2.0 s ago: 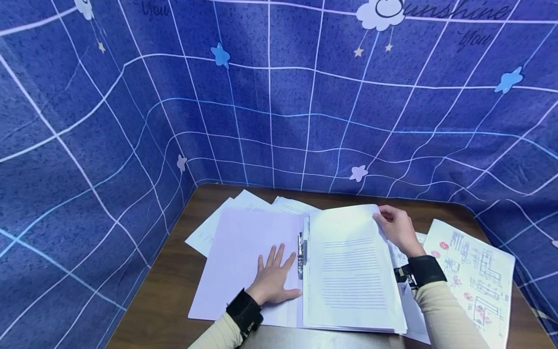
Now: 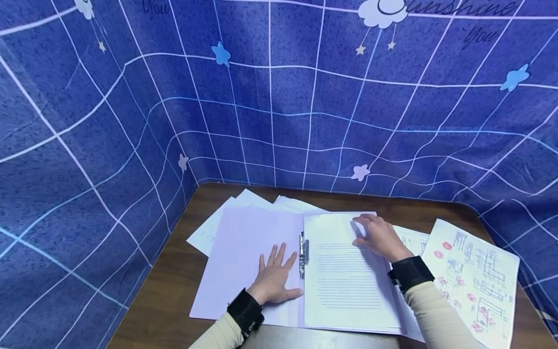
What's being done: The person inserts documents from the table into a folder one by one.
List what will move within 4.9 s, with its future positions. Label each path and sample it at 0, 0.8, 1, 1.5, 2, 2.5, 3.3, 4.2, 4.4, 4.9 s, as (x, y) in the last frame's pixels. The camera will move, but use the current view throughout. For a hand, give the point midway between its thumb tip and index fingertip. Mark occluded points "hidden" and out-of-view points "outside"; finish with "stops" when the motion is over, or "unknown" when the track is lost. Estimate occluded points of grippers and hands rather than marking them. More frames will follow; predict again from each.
right hand: (349, 230) (348, 234) (348, 233) (356, 226) (384, 223) (429, 236) (502, 272) (493, 282) stops

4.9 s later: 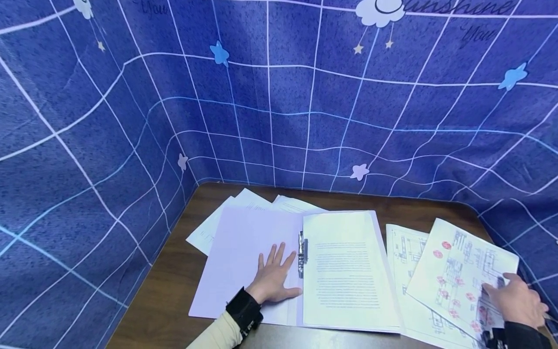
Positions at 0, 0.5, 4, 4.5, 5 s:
drawing sheet with red stamps: (463, 278) (463, 279) (482, 251) (470, 230) (435, 230)
right hand: (492, 285) (492, 284) (535, 236) (523, 221) (480, 223)

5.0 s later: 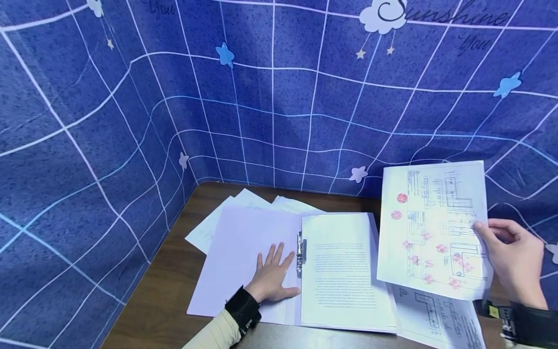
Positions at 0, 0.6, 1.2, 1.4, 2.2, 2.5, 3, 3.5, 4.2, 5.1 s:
drawing sheet with red stamps: (433, 230) (395, 243) (360, 259) (353, 261) (343, 269) stops
right hand: (475, 225) (428, 234) (386, 242) (380, 244) (368, 250) (368, 251) (362, 258) (361, 259) (365, 257) (438, 262)

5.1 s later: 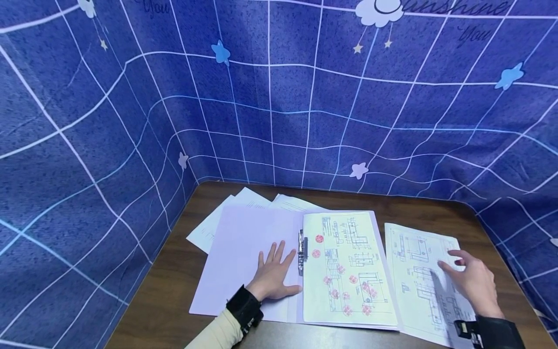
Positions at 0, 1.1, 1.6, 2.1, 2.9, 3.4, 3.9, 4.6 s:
unstamped technical drawing sheet: (430, 284) (430, 284) (430, 284) (430, 284) (431, 279) (431, 281) (433, 281) (454, 268)
right hand: (440, 258) (457, 273) (451, 272) (451, 273) (452, 272) (457, 272) (462, 272) (497, 249)

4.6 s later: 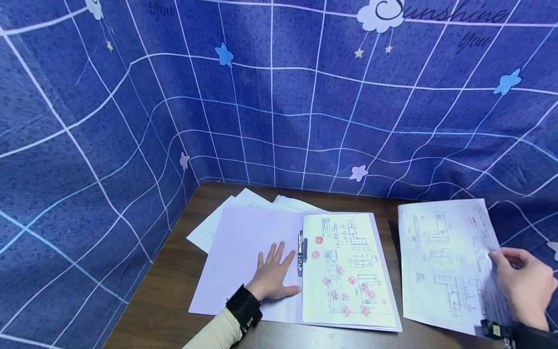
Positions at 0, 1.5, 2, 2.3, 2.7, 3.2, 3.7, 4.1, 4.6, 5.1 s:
unstamped technical drawing sheet: (450, 267) (381, 249) (356, 261) (350, 264) (345, 265) (342, 267) stops
right hand: (495, 252) (415, 235) (383, 240) (375, 242) (369, 242) (368, 245) (368, 250) (367, 251) (367, 258) (361, 253)

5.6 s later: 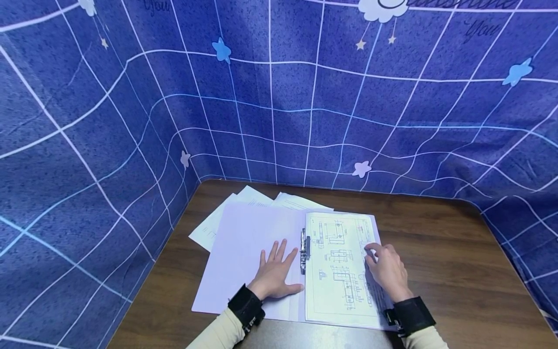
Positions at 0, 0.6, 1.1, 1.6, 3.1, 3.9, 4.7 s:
white sheet with faint print: (209, 229) (209, 229) (209, 229) (209, 229) (199, 234) stops
left hand: (294, 268) (295, 268) (295, 268) (294, 265) (229, 191) (221, 202) (217, 202)
right hand: (362, 254) (346, 262) (333, 279) (333, 281) (334, 286) stops

